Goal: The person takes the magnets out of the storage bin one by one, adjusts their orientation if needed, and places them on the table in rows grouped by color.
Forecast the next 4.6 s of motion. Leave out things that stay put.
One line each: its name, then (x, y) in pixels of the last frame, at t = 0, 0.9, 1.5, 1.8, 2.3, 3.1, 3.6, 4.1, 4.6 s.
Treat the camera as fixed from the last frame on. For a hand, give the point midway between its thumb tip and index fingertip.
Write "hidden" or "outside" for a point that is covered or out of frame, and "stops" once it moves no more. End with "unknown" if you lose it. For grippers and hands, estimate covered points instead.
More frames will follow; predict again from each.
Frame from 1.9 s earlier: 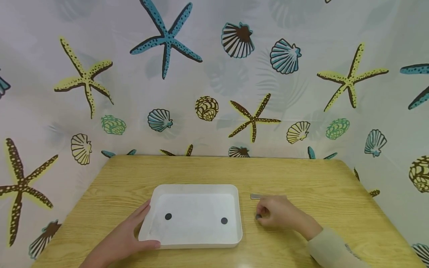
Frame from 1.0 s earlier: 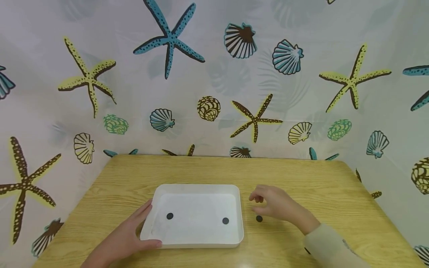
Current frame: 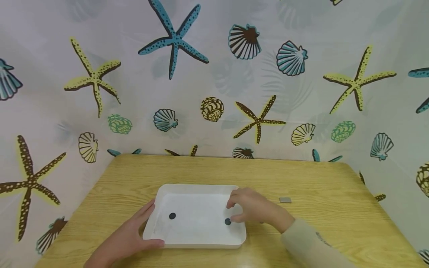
round black magnet: (228, 222) (223, 222) (222, 215) (229, 211) (247, 208) (276, 210) (280, 217) (279, 222) (279, 222)
right hand: (217, 206) (212, 214) (211, 207) (218, 204) (234, 201) (260, 202) (263, 209) (264, 204) (250, 198)

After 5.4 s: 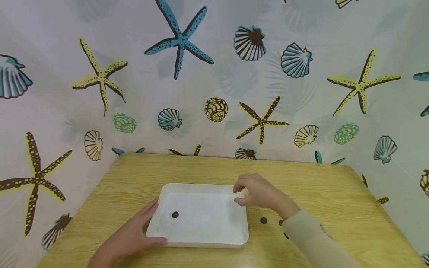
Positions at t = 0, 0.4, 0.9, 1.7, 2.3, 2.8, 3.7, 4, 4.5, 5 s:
round black magnet: (175, 214) (175, 214) (175, 214) (175, 214) (175, 214) (175, 214) (181, 215) (184, 211) (201, 203) (220, 200)
right hand: (222, 190) (209, 192) (193, 196) (181, 199) (174, 201) (167, 208) (173, 208) (176, 205) (192, 198) (210, 195)

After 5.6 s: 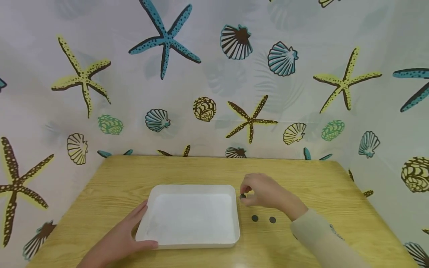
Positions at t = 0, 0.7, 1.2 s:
round black magnet: (243, 197) (280, 201) (288, 211)
right hand: (229, 192) (262, 197) (268, 205)

